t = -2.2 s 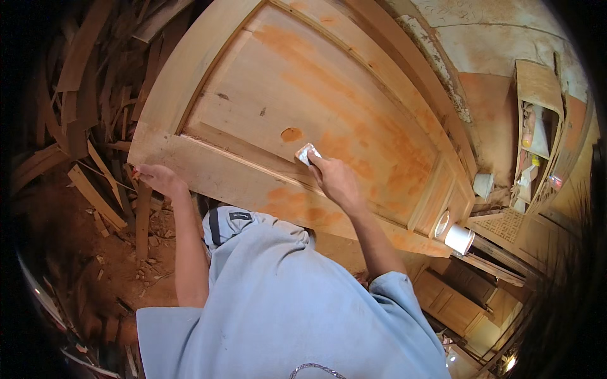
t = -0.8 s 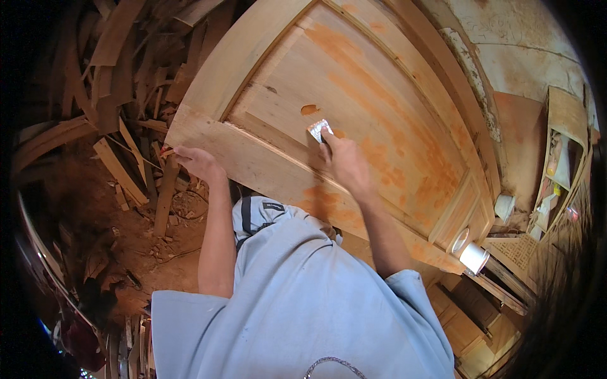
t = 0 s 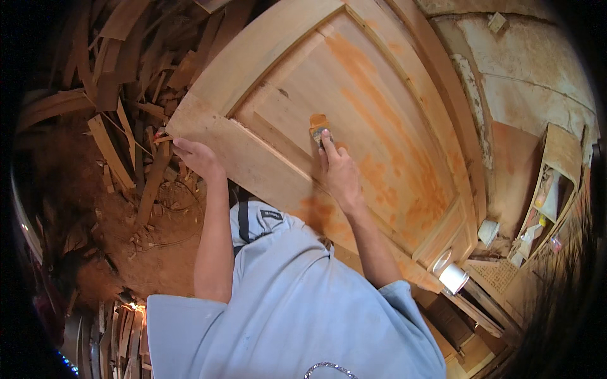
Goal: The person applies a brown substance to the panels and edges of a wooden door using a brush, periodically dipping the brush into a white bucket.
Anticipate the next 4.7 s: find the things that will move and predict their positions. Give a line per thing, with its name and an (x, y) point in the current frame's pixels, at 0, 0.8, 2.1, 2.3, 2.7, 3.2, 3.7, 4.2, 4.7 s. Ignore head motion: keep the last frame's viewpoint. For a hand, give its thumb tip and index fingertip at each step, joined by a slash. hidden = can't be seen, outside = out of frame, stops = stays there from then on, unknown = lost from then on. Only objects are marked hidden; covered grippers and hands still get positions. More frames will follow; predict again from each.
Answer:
metal putty knife with dark handle: (322, 140) (328, 122) (294, 94) (292, 128) (296, 108) (296, 100) (296, 96) (307, 107) (289, 95)
left hand: (174, 140)/(177, 142) (177, 141)/(178, 144) (178, 134)/(182, 137) (177, 136)/(183, 135) (179, 138)/(187, 136) (177, 138)/(187, 139) (177, 134)/(190, 135) (177, 136)/(184, 139) (178, 133)/(189, 136)
right hand: (322, 154)/(325, 137) (332, 136)/(326, 120) (296, 98)/(300, 103) (295, 128)/(291, 119) (298, 122)/(297, 102) (305, 108)/(287, 100) (300, 109)/(293, 92) (312, 116)/(305, 105) (287, 95)/(294, 103)

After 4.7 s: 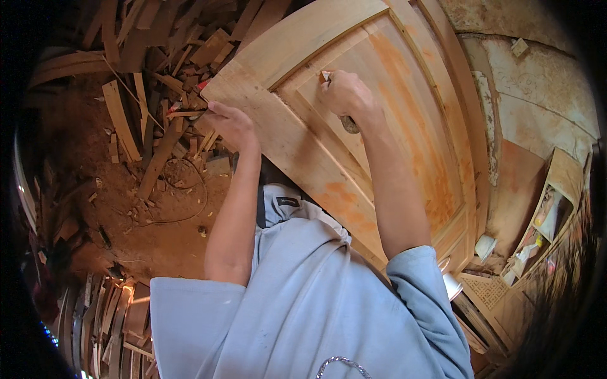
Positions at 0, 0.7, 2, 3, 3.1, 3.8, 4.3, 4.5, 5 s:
metal putty knife with dark handle: (329, 83) (345, 111) (336, 99) (338, 111) (331, 102) (339, 105) (324, 110) (328, 115) (325, 105)
right hand: (328, 83)/(332, 92) (346, 120)/(348, 102) (341, 110)/(338, 92) (343, 117)/(337, 105) (336, 115)/(336, 101) (346, 111)/(340, 99) (325, 124)/(326, 105) (328, 131)/(330, 113) (333, 110)/(328, 106)

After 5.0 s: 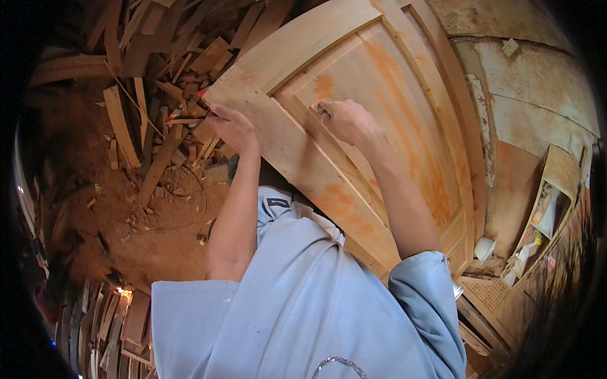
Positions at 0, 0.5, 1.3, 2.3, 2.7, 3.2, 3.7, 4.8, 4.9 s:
metal putty knife with dark handle: (323, 110) (328, 121) (329, 118) (326, 122) (324, 110) (332, 113) (325, 120) (379, 153) (393, 205)
right hand: (331, 114)/(326, 110) (328, 133)/(329, 116) (329, 133)/(329, 120) (326, 127)/(326, 122) (327, 110)/(326, 107) (331, 125)/(329, 113) (327, 129)/(329, 116) (374, 148)/(371, 144) (401, 193)/(391, 191)

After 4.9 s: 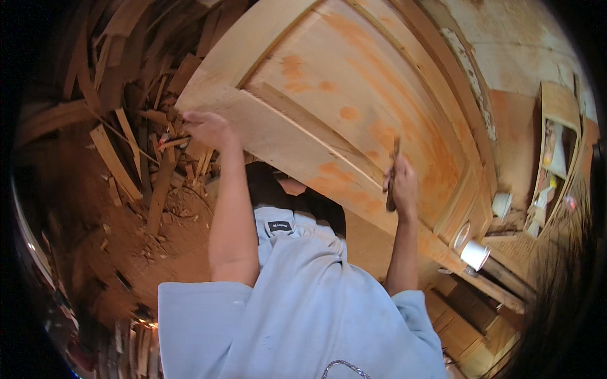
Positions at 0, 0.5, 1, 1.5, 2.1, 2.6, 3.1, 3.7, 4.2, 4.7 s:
metal putty knife with dark handle: (394, 171) (375, 259) (387, 227) (376, 229) (380, 245) (383, 225) (371, 236) (396, 237) (400, 251) (411, 287)
left hand: (184, 114)/(192, 119) (174, 145)/(183, 143) (246, 229)/(236, 222) (284, 266)/(276, 256) (287, 261)/(278, 251) (295, 259)/(285, 249) (317, 257)/(309, 245) (381, 261)/(382, 247) (395, 257)/(396, 249) (438, 257)/(432, 257)
right hand: (399, 155)/(388, 158) (388, 258)/(382, 251) (388, 228)/(382, 226) (377, 227)/(373, 225) (381, 245)/(377, 239) (386, 226)/(370, 230) (376, 236)/(365, 240) (398, 239)/(395, 241) (402, 253)/(395, 255) (412, 289)/(406, 290)

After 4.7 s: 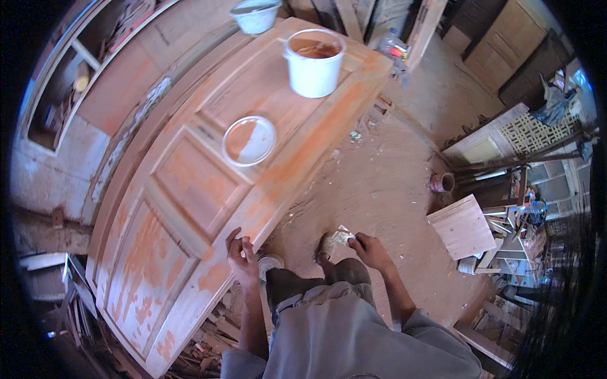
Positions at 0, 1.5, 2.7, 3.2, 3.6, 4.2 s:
metal putty knife with dark handle: (349, 238) (327, 42) (324, 52) (308, 59) (323, 63) (324, 60)
left hand: (244, 238)/(248, 246) (233, 208)/(216, 212) (259, 180)/(244, 176) (261, 178)/(247, 173) (256, 182)/(243, 180) (252, 180)/(240, 177)
right hand: (350, 241)/(356, 244) (349, 52)/(337, 41) (333, 46)/(335, 50) (314, 62)/(317, 63) (328, 57)/(333, 58) (326, 51)/(329, 59)

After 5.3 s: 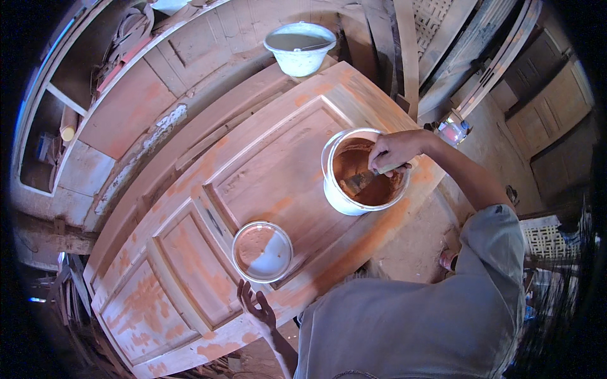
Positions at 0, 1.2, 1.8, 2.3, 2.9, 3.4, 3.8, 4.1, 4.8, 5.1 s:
metal putty knife with dark handle: (370, 175) (389, 167) (391, 165) (392, 173) (392, 183) (389, 192) (395, 188) (395, 179) (460, 179) (457, 148)
left hand: (258, 292)/(247, 283) (260, 294)/(248, 286) (265, 298)/(255, 290) (277, 294)/(265, 286) (302, 287)/(290, 278) (326, 281)/(313, 274) unknown
right hand: (378, 166)/(377, 175) (404, 185)/(399, 173) (405, 186)/(402, 172) (410, 184)/(400, 178) (403, 192)/(405, 183) (402, 201)/(402, 194) (406, 200)/(407, 186) (410, 193)/(410, 178) (458, 196)/(455, 181) (462, 146)/(450, 145)

